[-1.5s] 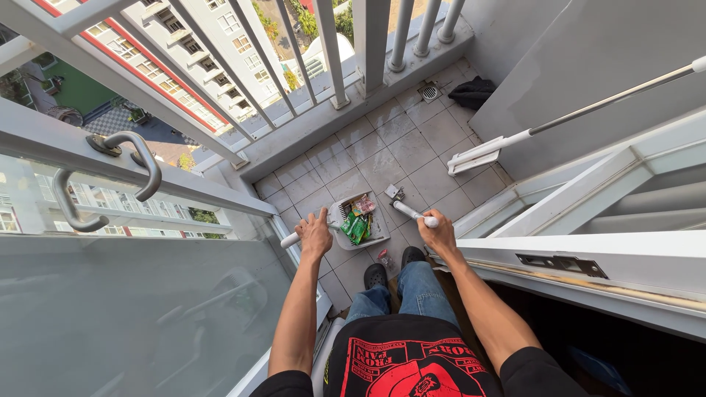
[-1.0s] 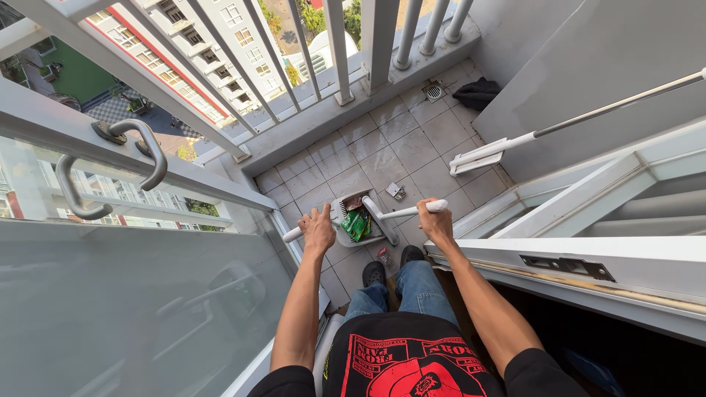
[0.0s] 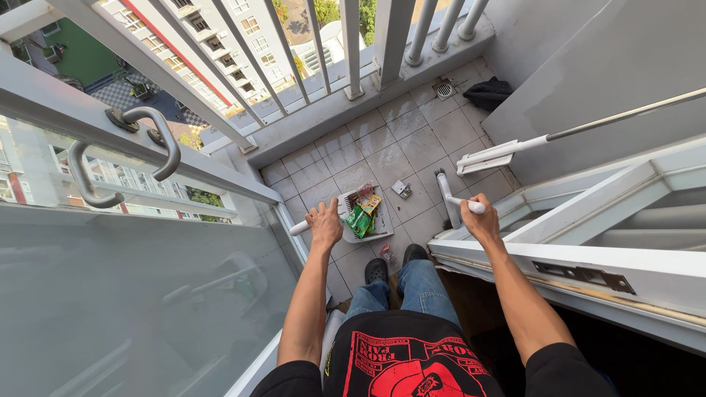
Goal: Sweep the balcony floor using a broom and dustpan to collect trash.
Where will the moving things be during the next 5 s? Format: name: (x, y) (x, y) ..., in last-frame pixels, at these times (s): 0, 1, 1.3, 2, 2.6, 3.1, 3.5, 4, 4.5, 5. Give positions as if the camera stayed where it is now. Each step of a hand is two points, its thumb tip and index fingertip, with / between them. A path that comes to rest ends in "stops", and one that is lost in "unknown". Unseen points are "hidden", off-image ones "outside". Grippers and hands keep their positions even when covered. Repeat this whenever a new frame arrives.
white broom: (452, 200) (410, 200) (433, 180) (405, 199) (413, 196) (410, 164) (396, 162) (370, 187) (357, 194) (409, 177)
long-handled white dustpan: (360, 216) (358, 215) (360, 213) (358, 214) (358, 215) (348, 218) (332, 221) stops
crumpled pink wrapper: (366, 190) (368, 176) (368, 176) (368, 176) (368, 176) (368, 176) (368, 176) (346, 196) (324, 215) (336, 208)
left hand: (334, 219)/(336, 200) (334, 218)/(334, 197) (334, 217)/(335, 199) (334, 222)/(335, 200) (333, 222)/(335, 202) (319, 220)/(318, 205) (310, 247)/(300, 225) (307, 253)/(299, 232) (304, 251)/(299, 228) (303, 240)/(301, 224)
right hand: (463, 202)/(470, 206) (458, 182)/(457, 186) (465, 166)/(468, 169) (419, 204)/(420, 201) (448, 186)/(446, 185) (442, 157)/(442, 153) (412, 165)/(413, 157) (384, 182)/(384, 178) (398, 167)/(394, 165) (450, 162)/(446, 156)

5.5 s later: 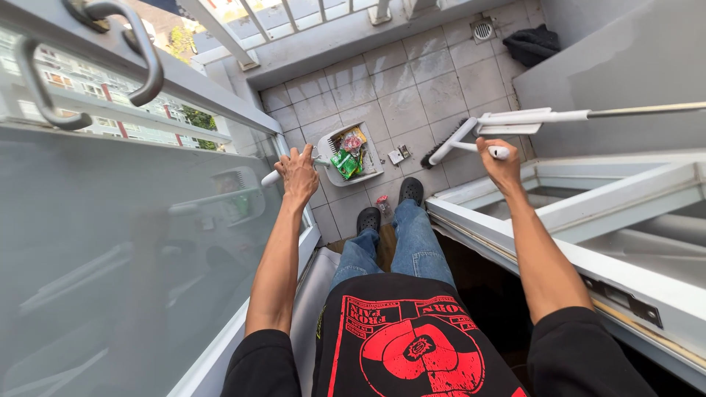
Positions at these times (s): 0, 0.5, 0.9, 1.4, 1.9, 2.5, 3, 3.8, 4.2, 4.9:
white broom: (459, 144) (460, 148) (431, 149) (451, 147) (443, 148) (449, 144) (451, 142) (462, 142) (463, 141) (440, 146)
long-handled white dustpan: (346, 156) (361, 151) (368, 149) (369, 150) (374, 147) (380, 146) (383, 140) (405, 127) (404, 131) (388, 136)
small grey-white carton: (398, 156) (398, 156) (407, 154) (410, 152) (413, 150) (418, 149) (420, 146) (436, 138) (435, 137) (405, 140)
crumpled pink wrapper: (352, 143) (365, 138) (372, 136) (373, 136) (378, 134) (383, 132) (387, 126) (410, 113) (409, 118) (392, 123)
left hand: (311, 162)/(312, 147) (332, 152)/(332, 139) (341, 150)/(340, 135) (338, 152)/(339, 137) (348, 145)/(347, 132) (357, 142)/(354, 129) (359, 134)/(358, 125) (380, 123)/(381, 109) (384, 125)/(383, 115) (369, 135)/(366, 121)
right hand: (476, 144)/(480, 147) (494, 166)/(494, 162) (458, 164)/(459, 157) (479, 163)/(480, 156) (472, 168)/(473, 160) (483, 159)/(483, 152) (486, 155)/(486, 150) (494, 156)/(496, 151) (495, 159)/(496, 154) (474, 161)/(473, 153)

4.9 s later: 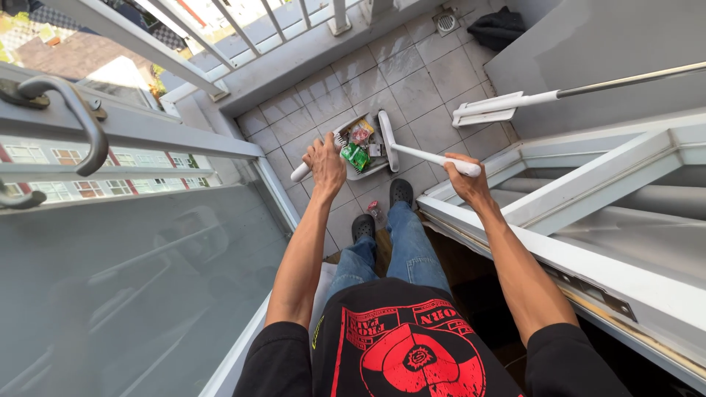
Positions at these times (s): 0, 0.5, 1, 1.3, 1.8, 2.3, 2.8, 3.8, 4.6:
white broom: (410, 151) (415, 158) (426, 172) (423, 182) (437, 218) (444, 244) (441, 266) (431, 310) (401, 323)
long-handled white dustpan: (357, 149) (353, 158) (332, 185) (322, 208) (338, 260) (353, 293) (355, 295) (355, 309) (358, 315)
small grey-white carton: (374, 150) (367, 161) (348, 185) (339, 206) (351, 252) (365, 284) (367, 288) (368, 303) (367, 305)
crumpled pink wrapper: (360, 135) (356, 143) (336, 170) (325, 193) (342, 246) (355, 279) (357, 282) (360, 296) (359, 302)
small clear and red plastic wrapper: (374, 208) (374, 208) (374, 208) (374, 208) (374, 208) (374, 208) (374, 208) (374, 208) (374, 332)
left hand: (338, 150)/(334, 137) (324, 162)/(321, 153) (299, 184)/(296, 174) (293, 210)/(289, 199) (307, 273)/(306, 262) (323, 297)/(320, 287) (332, 299)/(326, 287) (331, 314)/(330, 296) (333, 322)/(331, 301)
right hand: (445, 161)/(444, 153) (468, 156)/(464, 152) (462, 171)/(464, 165) (454, 187)/(457, 179) (463, 235)/(466, 222) (465, 261)/(467, 245) (463, 286)/(464, 270) (450, 331)/(452, 314) (443, 329)/(438, 319)

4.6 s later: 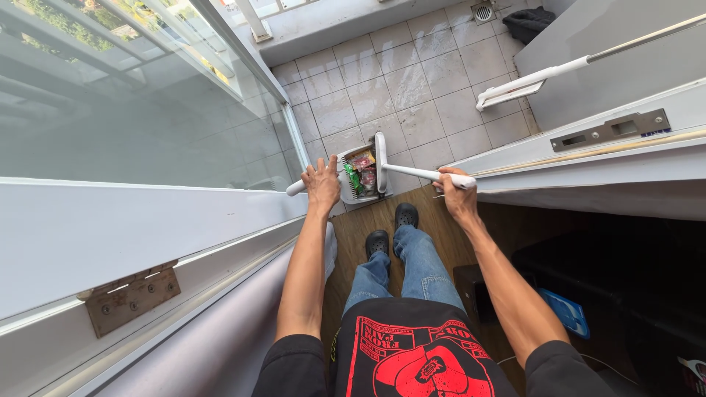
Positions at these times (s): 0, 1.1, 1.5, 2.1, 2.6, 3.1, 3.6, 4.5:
white broom: (402, 170) (419, 166) (400, 167) (408, 129) (381, 69) (342, 63) (350, 69) (418, 44)
long-handled white dustpan: (359, 176) (361, 173) (358, 174) (357, 162) (358, 138) (354, 133) (348, 125) (332, 85)
small grey-white carton: (367, 180) (371, 180) (367, 180) (367, 167) (368, 141) (363, 136) (358, 127) (343, 90)
crumpled pink wrapper: (362, 163) (367, 161) (363, 161) (361, 149) (360, 124) (353, 119) (352, 110) (338, 70)
small clear and red plastic wrapper: (373, 176) (377, 175) (373, 176) (373, 162) (374, 136) (368, 130) (364, 121) (348, 84)
left hand: (332, 178)/(334, 157) (334, 179)/(336, 158) (334, 178)/(337, 157) (344, 170)/(342, 155) (345, 151)/(342, 141) (342, 146)/(338, 137) (333, 129)/(331, 119) (318, 97)/(317, 88)
right hand: (442, 174)/(438, 171) (440, 179)/(438, 175) (431, 175)/(427, 172) (436, 121)/(433, 120) (395, 48)/(394, 50) (373, 41)/(375, 47) (367, 64)/(369, 61) (440, 38)/(444, 38)

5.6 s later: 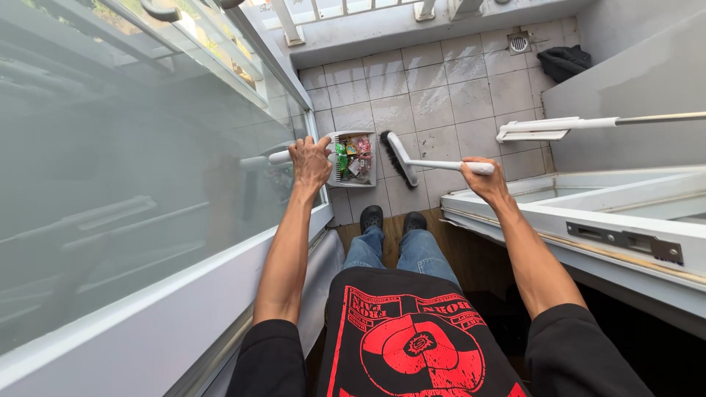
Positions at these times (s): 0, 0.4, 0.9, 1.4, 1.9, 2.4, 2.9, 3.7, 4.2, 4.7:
white broom: (424, 163) (453, 175) (450, 213) (471, 213) (477, 203) (447, 218) (462, 222) (473, 196) (446, 226) (468, 216)
long-handled white dustpan: (349, 160) (368, 182) (383, 206) (386, 213) (389, 220) (382, 212) (382, 210) (385, 224) (381, 208) (383, 204)
small grey-white carton: (357, 167) (376, 190) (392, 213) (396, 220) (399, 227) (393, 218) (392, 216) (394, 231) (391, 216) (392, 211)
crumpled pink wrapper: (362, 146) (380, 168) (395, 190) (397, 197) (399, 204) (392, 196) (391, 194) (393, 208) (391, 193) (393, 189)
small clear and red plastic wrapper: (365, 163) (384, 186) (400, 207) (403, 215) (406, 222) (400, 213) (399, 210) (403, 225) (399, 209) (400, 206)
left hand: (327, 151)/(330, 139) (340, 175)/(342, 164) (347, 196)/(348, 186) (353, 208)/(355, 198) (349, 209)/(351, 197) (345, 206)/(347, 194) (348, 207)/(348, 199) (348, 210)/(348, 200) (347, 198)/(348, 188) (349, 195)/(351, 184)
right hand: (461, 166)/(463, 161) (484, 182)/(485, 176) (505, 202)/(501, 198) (511, 222)/(509, 214) (514, 210)/(514, 202) (508, 212)/(502, 211) (497, 234)/(496, 225) (497, 210)/(498, 199) (495, 218)/(493, 219) (500, 227)/(500, 218)

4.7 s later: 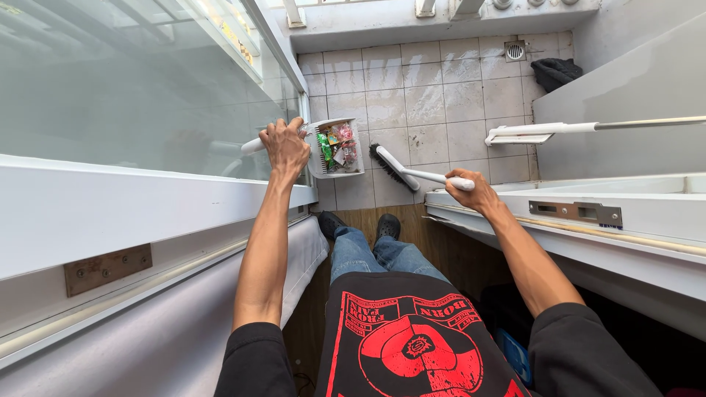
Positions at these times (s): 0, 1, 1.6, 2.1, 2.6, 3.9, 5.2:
white broom: (417, 173) (438, 129) (463, 90) (468, 82) (470, 81) (462, 71) (415, 53)
long-handled white dustpan: (333, 148) (349, 147) (369, 87) (374, 63) (379, 64) (375, 49) (372, 53)
small grey-white carton: (342, 157) (356, 155) (376, 94) (382, 71) (386, 71) (383, 56) hidden
crumpled pink wrapper: (344, 133) (358, 133) (380, 72) (385, 51) (390, 51) (383, 33) (376, 39)
small clear and red plastic wrapper: (350, 152) (364, 151) (384, 91) (389, 68) (393, 68) (391, 51) (381, 57)
left hand: (301, 133)/(304, 123) (315, 133)/(317, 123) (340, 69)/(337, 62) (343, 56)/(340, 51) (343, 67)/(346, 42) (336, 45)/(338, 32) (349, 66)/(351, 35)
right hand: (445, 185)/(447, 178) (464, 142)/(466, 135) (475, 100)/(484, 98) (491, 93)/(494, 99) (484, 92)/(490, 101) (477, 84)/(480, 88) (452, 61)/(448, 66)

